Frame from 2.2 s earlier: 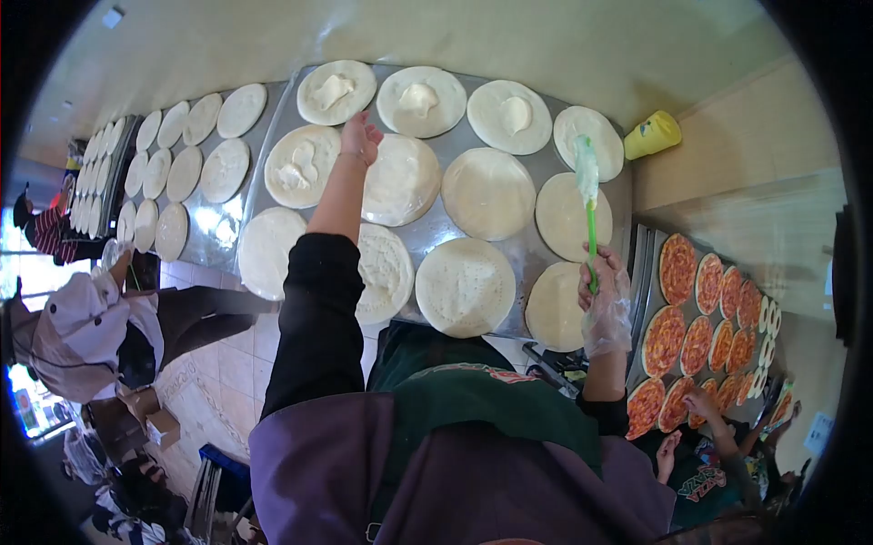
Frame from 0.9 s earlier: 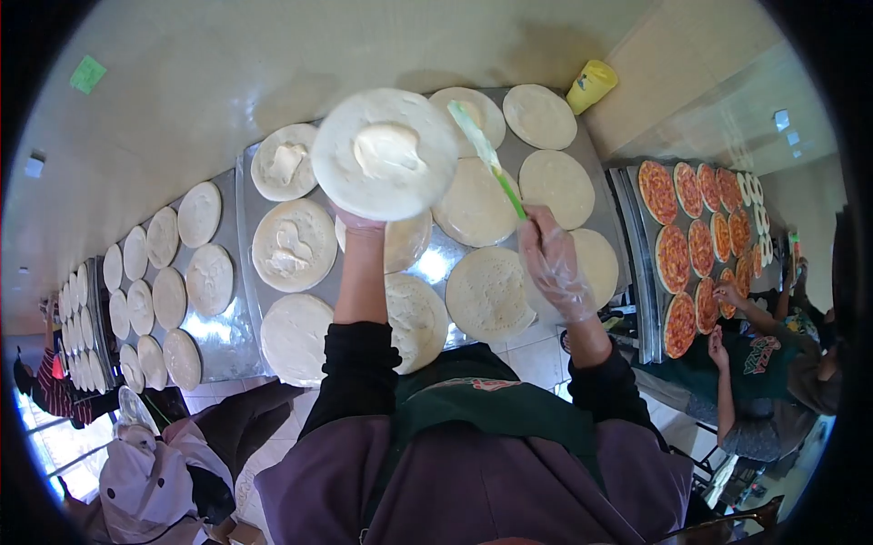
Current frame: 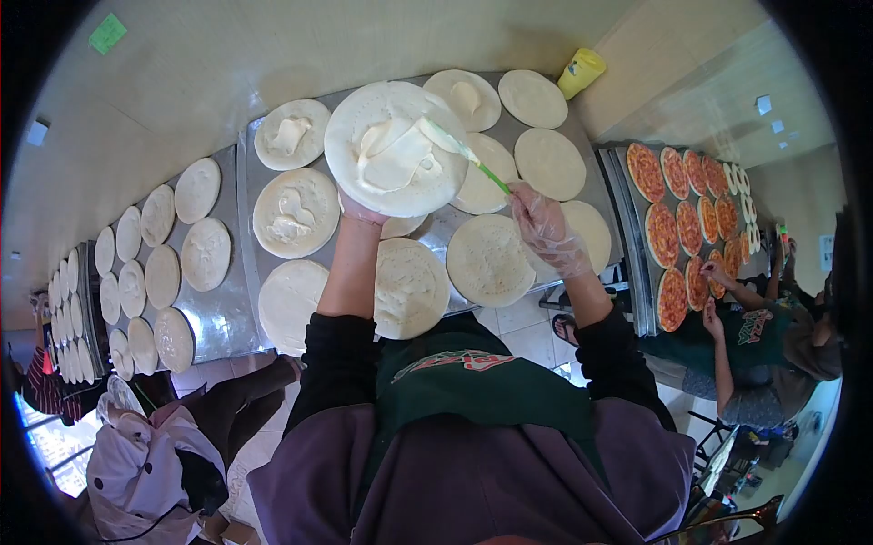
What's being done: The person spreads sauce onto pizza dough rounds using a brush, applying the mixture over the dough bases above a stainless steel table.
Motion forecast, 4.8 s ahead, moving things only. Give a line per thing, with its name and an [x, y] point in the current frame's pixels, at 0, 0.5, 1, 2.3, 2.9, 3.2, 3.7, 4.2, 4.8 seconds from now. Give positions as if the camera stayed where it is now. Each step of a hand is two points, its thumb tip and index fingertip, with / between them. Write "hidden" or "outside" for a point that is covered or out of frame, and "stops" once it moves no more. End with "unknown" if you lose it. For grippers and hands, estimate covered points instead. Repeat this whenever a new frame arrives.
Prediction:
green spatula: [467, 154] [466, 148] [455, 163] [418, 192] [392, 220] [393, 207] [401, 207] [391, 215] [525, 153]
pizza dough round with white sauce: [397, 149] [397, 143] [387, 135] [417, 140] [420, 153] [423, 153] [411, 170] [407, 175] [217, 301]
left hand: [340, 148]/[380, 125] [340, 143]/[375, 116] [348, 149]/[374, 118] [362, 149]/[390, 114] [366, 158]/[400, 130] [361, 167]/[392, 136] [356, 175]/[388, 142] [347, 179]/[378, 148] [201, 329]/[195, 301]
right hand: [512, 206]/[507, 197] [502, 206]/[499, 194] [497, 224]/[493, 215] [470, 240]/[466, 229] [460, 261]/[453, 243] [461, 257]/[454, 242] [461, 247]/[455, 236] [456, 244]/[449, 233] [554, 228]/[547, 213]

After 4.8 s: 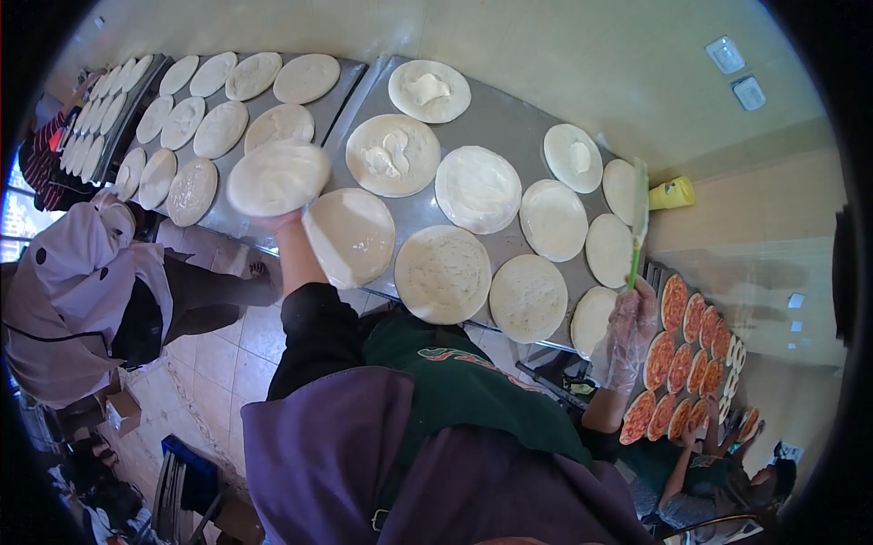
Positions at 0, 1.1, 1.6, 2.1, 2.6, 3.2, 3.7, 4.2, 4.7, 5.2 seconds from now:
green spatula: [638, 228] [508, 198] [576, 194] [589, 205] [524, 205] [525, 201] [512, 223] [533, 215] [534, 220] [538, 210]
pizza dough round with white sauce: [278, 178] [526, 194] [518, 188] [515, 186] [522, 183] [527, 186] [529, 185] [536, 197] [532, 185] [539, 167]
left hand: [246, 193]/[257, 164] [477, 170]/[510, 162] [483, 167]/[508, 156] [486, 173]/[506, 161] [495, 169]/[518, 156] [497, 164]/[526, 156] [503, 151]/[533, 149] [513, 159]/[539, 158] [512, 145]/[539, 144] [510, 128]/[542, 124]
right hand: [629, 292]/[627, 280] [545, 260]/[546, 246] [577, 251]/[575, 245] [581, 262]/[582, 255] [545, 265]/[543, 255] [554, 264]/[557, 253] [553, 275]/[555, 259] [574, 269]/[577, 256] [575, 270]/[576, 259] [575, 263]/[579, 249]

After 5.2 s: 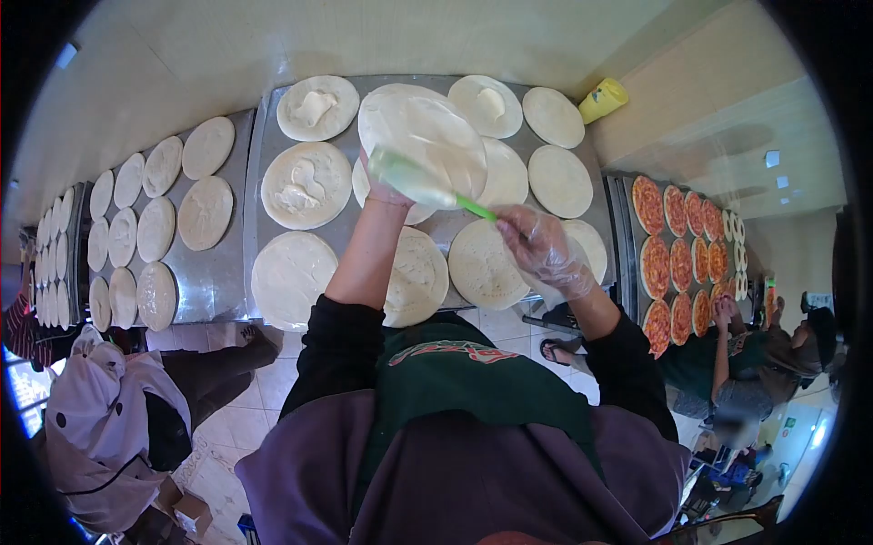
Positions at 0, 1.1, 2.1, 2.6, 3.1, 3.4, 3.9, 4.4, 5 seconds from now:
green spatula: [435, 191] [421, 204] [464, 174] [486, 169] [564, 198] [476, 204] [498, 177] [513, 189] [483, 193]
pizza dough round with white sauce: [423, 144] [403, 126] [379, 112] [380, 121] [388, 151] [410, 153] [413, 157] hidden hidden
left hand: [375, 121]/[408, 100] [349, 110]/[377, 85] [322, 118]/[362, 82] [325, 126]/[364, 92] [339, 154]/[375, 127] [361, 148]/[398, 128] [360, 147]/[401, 130] unknown
right hand: [498, 227]/[496, 211] [488, 231]/[486, 217] [506, 231]/[506, 219] [521, 225]/[521, 216] [566, 240]/[558, 236] [512, 253]/[509, 249] [531, 229]/[531, 227] [540, 247]/[538, 241] [519, 242]/[517, 240]

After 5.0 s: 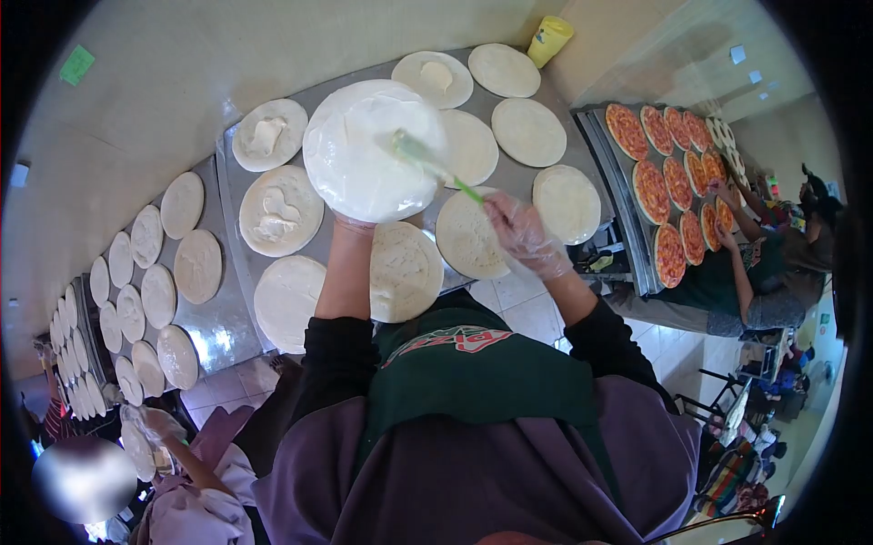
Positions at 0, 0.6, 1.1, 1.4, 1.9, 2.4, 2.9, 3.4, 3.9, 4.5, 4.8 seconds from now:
green spatula: [439, 169] [461, 137] [412, 144] [424, 146] [416, 144] [388, 187] [436, 162] [414, 173] [421, 179] [441, 143] [409, 188]
pizza dough round with white sauce: hidden hidden [412, 180] [406, 177] [416, 182] [414, 180] [413, 170] [417, 174] [425, 181] [421, 184] [436, 189]
right hand: [490, 208]/[488, 206] [491, 192]/[482, 195] [461, 183]/[460, 182] [475, 189]/[471, 185] [472, 183]/[472, 182] [454, 212]/[453, 207] [472, 208]/[467, 201] [473, 212]/[468, 203] [496, 194]/[494, 186] [510, 175]/[511, 169] [493, 199]/[489, 185]

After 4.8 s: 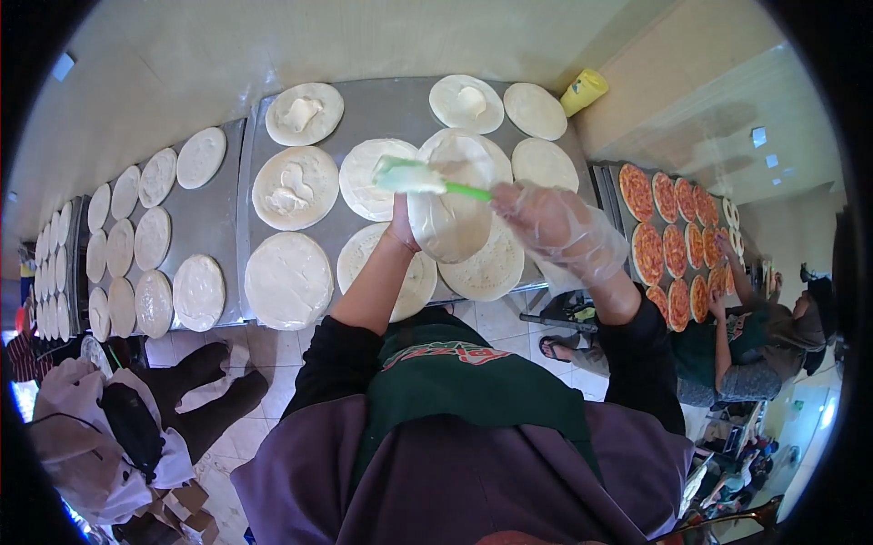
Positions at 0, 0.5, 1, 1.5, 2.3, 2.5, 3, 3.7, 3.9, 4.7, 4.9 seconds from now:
green spatula: [434, 183] [473, 161] [476, 151] [467, 145] [432, 155] [416, 177] [466, 135] [471, 103] [481, 90] [448, 168] [461, 132]
pizza dough round with white sauce: [453, 196] [445, 187] [446, 188] [445, 187] [460, 188] [458, 189] [439, 173] [444, 172] [443, 172] [432, 165] [432, 156]
left hand: [411, 168]/[454, 165] [407, 154]/[443, 145] [410, 154]/[450, 147] [410, 154]/[450, 148] [426, 159]/[462, 157] [425, 162]/[462, 158] [407, 142]/[445, 134] [409, 147]/[447, 139] [407, 150]/[444, 140] [387, 143]/[421, 126] [381, 138]/[416, 117]
right hand: [506, 210]/[506, 197] [525, 203]/[523, 198] [538, 187]/[539, 182] [535, 170]/[539, 164] [512, 160]/[510, 151] [497, 179]/[496, 171] [533, 164]/[536, 157] [548, 133]/[548, 121] [549, 118]/[556, 111] [515, 193]/[516, 188] [513, 172]/[513, 175]

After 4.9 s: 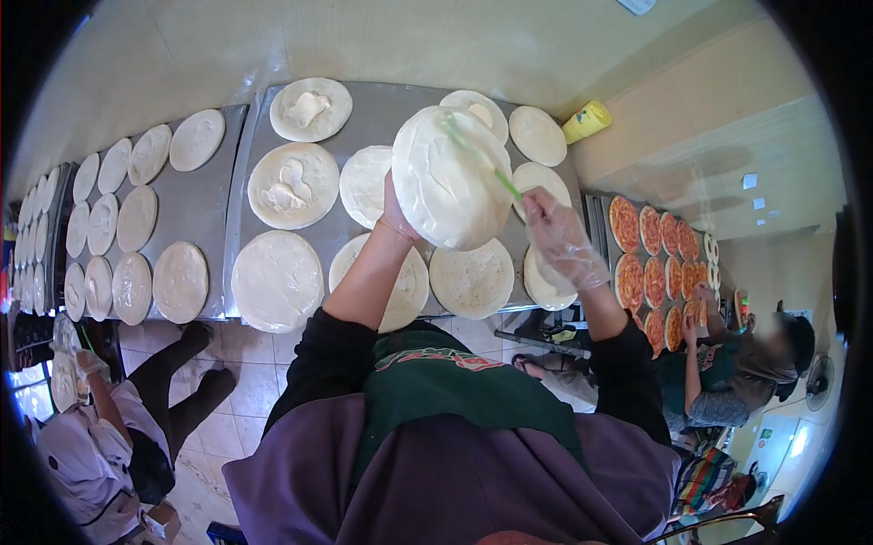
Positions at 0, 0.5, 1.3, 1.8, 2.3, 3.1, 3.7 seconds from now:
green spatula: [483, 157] [463, 147] [456, 180] [441, 195] [432, 205] [456, 208] [455, 175]
pizza dough round with white sauce: [452, 177] [460, 172] [439, 142] [427, 133] [417, 126] [396, 102] [393, 105]
left hand: [403, 151]/[442, 136] [412, 134]/[458, 127] [390, 109]/[428, 92] [384, 110]/[423, 92] [374, 108]/[408, 92] [335, 100]/[373, 72] [325, 114]/[378, 76]
right hand: [529, 203]/[527, 206] [518, 191]/[521, 189] [514, 221]/[512, 216] [507, 229]/[508, 217] [500, 232]/[498, 222] [505, 251]/[503, 240] [489, 239]/[491, 228]

